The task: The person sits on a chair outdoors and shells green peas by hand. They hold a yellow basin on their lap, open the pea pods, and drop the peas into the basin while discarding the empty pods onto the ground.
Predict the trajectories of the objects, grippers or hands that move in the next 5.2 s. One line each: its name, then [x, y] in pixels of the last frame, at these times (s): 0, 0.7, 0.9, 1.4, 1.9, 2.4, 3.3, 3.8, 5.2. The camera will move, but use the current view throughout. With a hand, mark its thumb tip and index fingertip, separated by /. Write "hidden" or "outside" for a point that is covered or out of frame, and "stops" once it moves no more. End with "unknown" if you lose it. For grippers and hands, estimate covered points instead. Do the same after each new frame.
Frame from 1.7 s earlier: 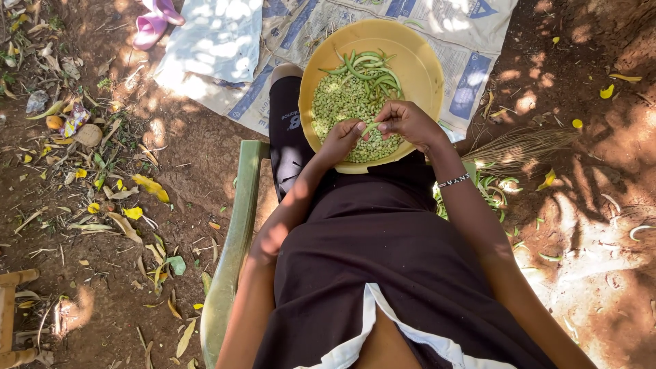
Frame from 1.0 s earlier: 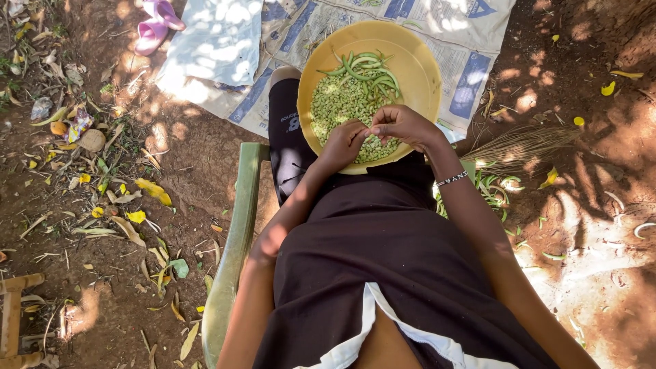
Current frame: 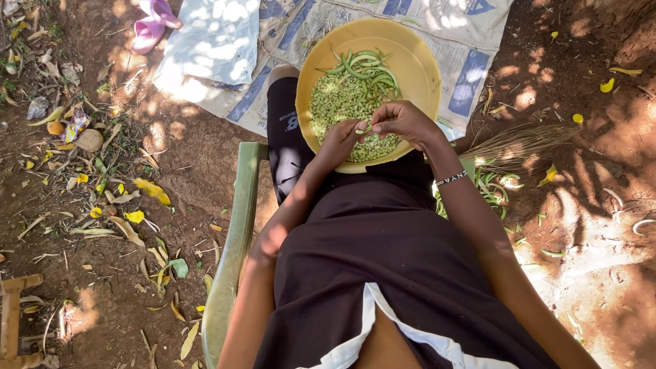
left hand: [364, 122]/[366, 139] [363, 124]/[364, 146] [364, 125]/[364, 143] [363, 120]/[364, 130] [364, 124]/[366, 138] [356, 119]/[359, 138] [362, 121]/[362, 130] [363, 118]/[365, 121] [320, 103]/[345, 96]
right hand: [370, 128]/[371, 122] [366, 130]/[370, 131] [367, 132]/[368, 131] [370, 123]/[367, 121] [368, 123]/[367, 130] [369, 122]/[365, 130] [366, 125]/[365, 129] [363, 133]/[369, 126] [346, 141]/[348, 139]

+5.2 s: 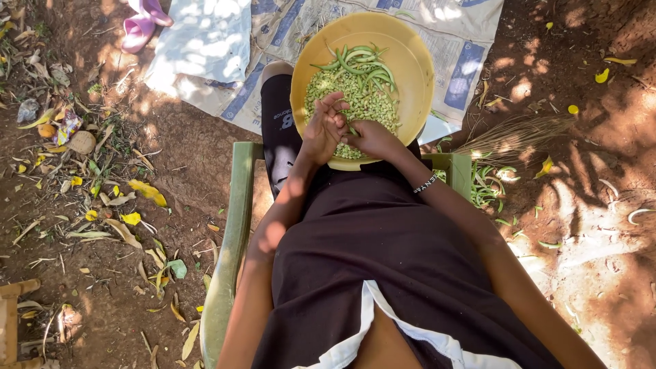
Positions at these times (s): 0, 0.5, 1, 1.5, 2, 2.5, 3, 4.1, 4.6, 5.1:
yellow plastic basin: [363, 89] [363, 89] [363, 88] [355, 109] [358, 114] [350, 102] stops
green pea pod: [351, 129] [467, 103] hidden hidden hidden hidden hidden hidden hidden hidden
green pea pod: hidden hidden hidden hidden [346, 83] [373, 106] [372, 108] [365, 113] [355, 114] [358, 117]
left hand: [315, 100]/[340, 93] [351, 117]/[360, 111] [349, 112]/[360, 106] [353, 99]/[353, 98] [352, 101]/[353, 98] [364, 114]/[362, 111] [359, 120]/[363, 113] [362, 118]/[364, 117] [353, 108]/[358, 112] [353, 105]/[358, 115]
right hand: [343, 138]/[344, 136] [456, 103]/[459, 118] [408, 92]/[435, 52] [418, 121]/[418, 72] [392, 101]/[388, 82] [371, 104]/[371, 98] [370, 103]/[365, 103] [367, 104]/[369, 103] [357, 115]/[358, 109] [360, 112]/[357, 128]

